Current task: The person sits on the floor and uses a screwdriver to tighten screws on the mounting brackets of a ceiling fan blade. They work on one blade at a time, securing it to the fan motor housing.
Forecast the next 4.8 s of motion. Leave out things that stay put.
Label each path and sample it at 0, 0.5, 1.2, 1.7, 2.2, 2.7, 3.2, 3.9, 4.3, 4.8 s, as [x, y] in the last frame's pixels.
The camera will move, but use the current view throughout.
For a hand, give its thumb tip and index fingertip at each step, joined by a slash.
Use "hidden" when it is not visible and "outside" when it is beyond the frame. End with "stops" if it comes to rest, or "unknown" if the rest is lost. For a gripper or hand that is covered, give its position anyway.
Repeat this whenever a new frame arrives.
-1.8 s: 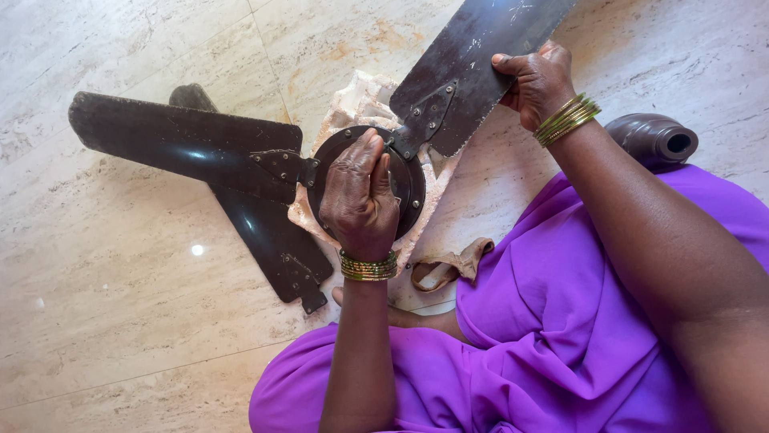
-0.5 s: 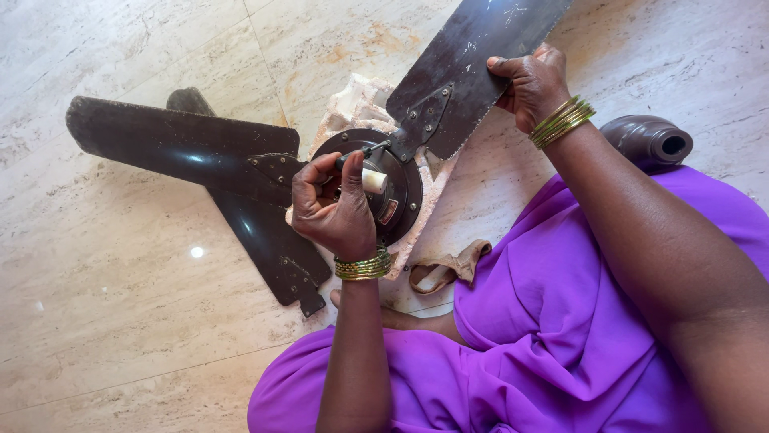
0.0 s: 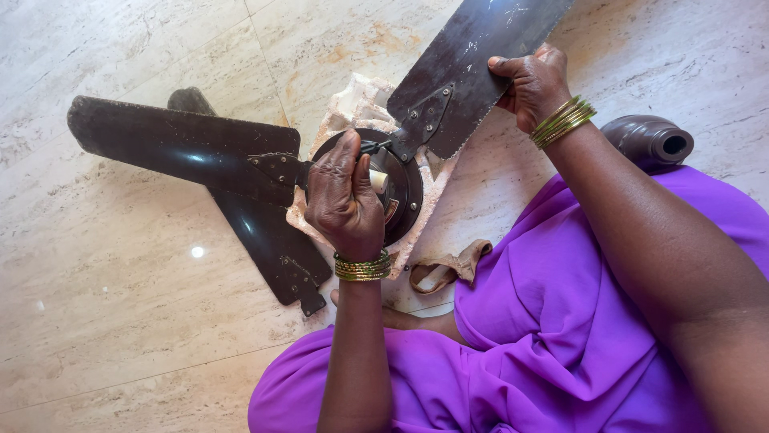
left hand: [364, 153]/[354, 136] [356, 153]/[338, 153] [362, 154]/[344, 143] [381, 154]/[359, 142] [363, 154]/[357, 137] [357, 157]/[337, 153] [370, 157]/[348, 153] [371, 156]/[349, 152] [375, 155]/[351, 149] [374, 153]/[355, 135]

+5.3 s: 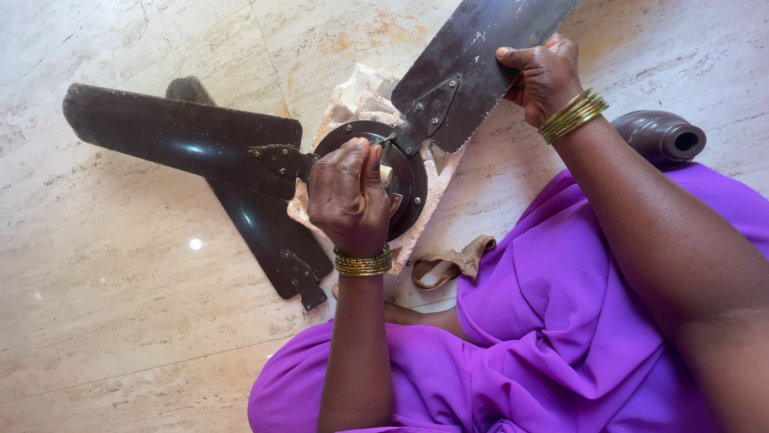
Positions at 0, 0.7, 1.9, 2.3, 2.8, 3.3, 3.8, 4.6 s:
small black-handled screwdriver: [379, 142] [373, 145] [372, 147] [369, 143] [381, 142] [372, 139] [388, 140] [255, 196]
ceiling fan motor with two blades: [369, 180] [369, 181] [370, 183] [372, 181] [373, 182] [372, 181] [369, 182] [313, 215]
left hand: [374, 147]/[364, 142] [382, 151]/[359, 134] [374, 151]/[352, 134] [377, 146]/[351, 139] [386, 144]/[371, 130] [377, 142]/[354, 123] [390, 143]/[379, 127] [246, 203]/[225, 195]
right hand: [503, 47]/[527, 42] [500, 48]/[524, 45] [501, 49]/[527, 45] [504, 48]/[529, 45] [507, 46]/[532, 41] [508, 43]/[532, 37] [507, 43]/[532, 37] [540, 95]/[549, 89]

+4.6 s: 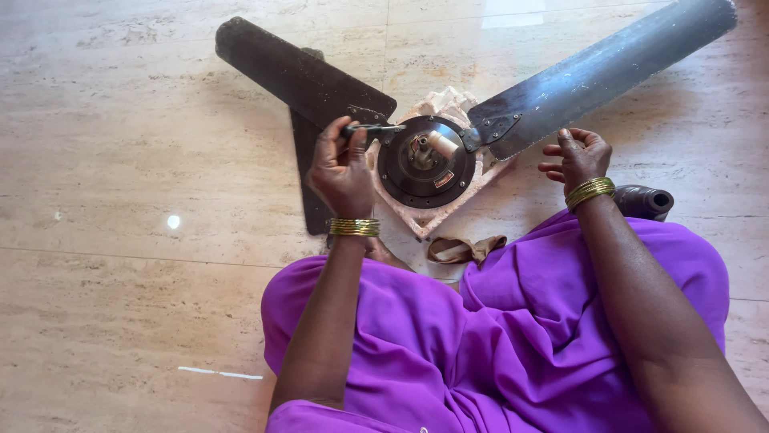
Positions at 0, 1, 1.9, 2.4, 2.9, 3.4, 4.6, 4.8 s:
small black-handled screwdriver: [370, 127] [271, 175] [286, 179] [289, 179] [293, 179] [294, 178] [301, 178] [302, 176]
ceiling fan motor with two blades: [425, 160] [425, 160] [403, 127] [404, 133] [405, 135] [405, 136] [404, 125] [404, 120]
pinkish foam block: [435, 165] [435, 165] [418, 130] [417, 134] [417, 137] [415, 137] [413, 130] [414, 124]
left hand: [361, 131]/[348, 121] [251, 175]/[248, 178] [263, 184]/[258, 185] [268, 181]/[264, 183] [274, 180]/[269, 181] [275, 177]/[269, 180] [282, 176]/[277, 178] [282, 176]/[279, 178]
right hand: [561, 129]/[565, 130] [429, 208]/[416, 179] [430, 206]/[403, 178] [429, 216]/[401, 188] [417, 221]/[397, 186] [407, 223]/[388, 189] [379, 210]/[365, 173] [371, 201]/[360, 166]

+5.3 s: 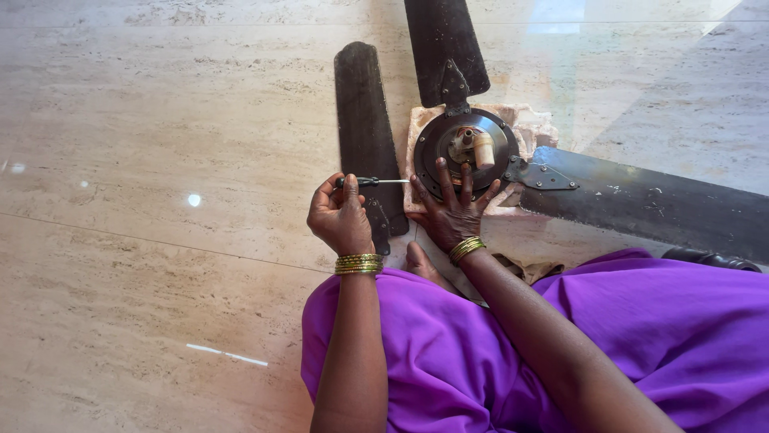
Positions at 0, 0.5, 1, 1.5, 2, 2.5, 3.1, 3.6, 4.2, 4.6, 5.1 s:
small black-handled screwdriver: [369, 182] [359, 189] [347, 198] [399, 193] [533, 246] [535, 251] [542, 244] [546, 243] [544, 243] [541, 239] [532, 240]
ceiling fan motor with two blades: [466, 154] [487, 151] stops
dark brown fan blade: [365, 138] [365, 138] [365, 138] [365, 138] [365, 138] [390, 148] [391, 141] [391, 138] [390, 135] [316, 107] [339, 176]
pinkish foam block: [475, 161] [499, 161] stops
left hand: [351, 176]/[346, 176] [345, 173]/[338, 187] [364, 183]/[357, 198] [413, 184]/[410, 198] [561, 272]/[540, 240] [419, 224]/[367, 210] [427, 225]/[364, 203] [422, 219]/[373, 216] [377, 198]/[373, 204] [350, 203]/[356, 200] [382, 202]/[381, 203]
right hand: [407, 215]/[414, 178] [455, 240]/[457, 220] [479, 269]/[478, 255] [479, 274]/[480, 253] [504, 248]/[503, 244] [525, 240]/[511, 246] [530, 234]/[517, 239] [532, 234]/[521, 239] [528, 234]/[517, 237] [523, 235]/[517, 229] [504, 240]/[503, 237]

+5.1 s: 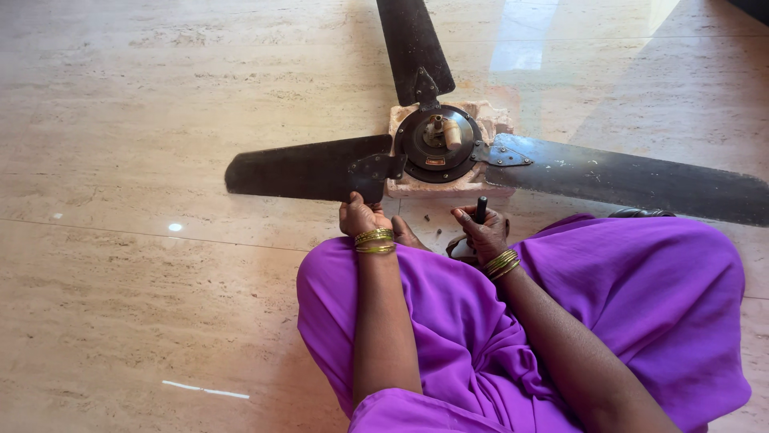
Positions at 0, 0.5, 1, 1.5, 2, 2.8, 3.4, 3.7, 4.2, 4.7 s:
small black-handled screwdriver: [481, 213] [488, 207] [485, 198] [496, 196] [505, 195] [487, 211] [486, 209] [501, 185] [452, 227] [437, 188]
dark brown fan blade: [315, 170] [309, 179] [317, 174] [343, 196] [366, 182] [341, 165] [247, 178] [237, 179] [253, 184] [244, 181]
left hand: [353, 190]/[353, 193] [379, 186]/[370, 190] [394, 190]/[382, 193] [410, 204]/[401, 206] [438, 212]/[424, 207] [370, 176]/[374, 183] [280, 176]/[292, 189] [265, 177]/[279, 188] [276, 179]/[288, 189] [286, 174]/[295, 188]
right hand: [457, 213]/[457, 214] [462, 205]/[460, 201] [459, 194]/[455, 187] [479, 191]/[477, 183] [488, 187]/[493, 204] [468, 208]/[474, 223] [465, 210]/[467, 205] [486, 186]/[489, 183] [441, 231]/[457, 228] [415, 187]/[415, 187]

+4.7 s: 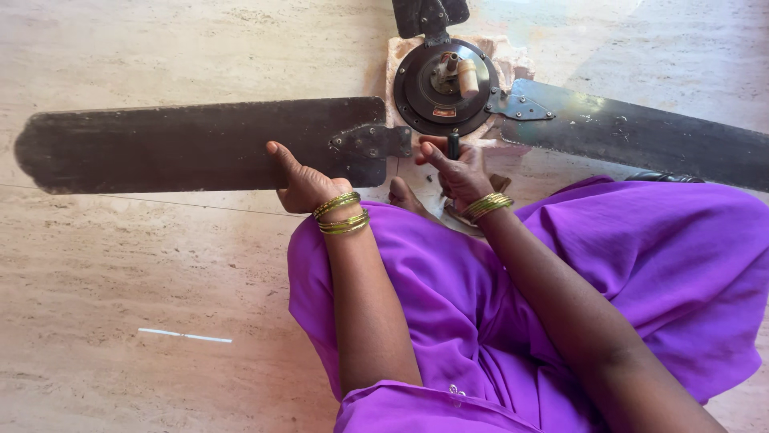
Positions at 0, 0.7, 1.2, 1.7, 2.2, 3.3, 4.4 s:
small black-handled screwdriver: [453, 149] [456, 114] [466, 133] [440, 183] [442, 183] [450, 172] [465, 147]
dark brown fan blade: [213, 147] [321, 148] [283, 171] [274, 188] [278, 202] [297, 215] [297, 219]
left hand: [267, 139]/[278, 152] [402, 193]/[355, 100] [362, 191]/[345, 94] [358, 203]/[343, 108] [354, 185]/[352, 118] [364, 174]/[348, 115] [368, 174]/[351, 121]
right hand: [428, 150]/[424, 147] [430, 104]/[445, 108] [440, 134]/[446, 141] [435, 187]/[441, 179] [437, 186]/[440, 178] [440, 179]/[447, 167] [453, 153]/[455, 149]

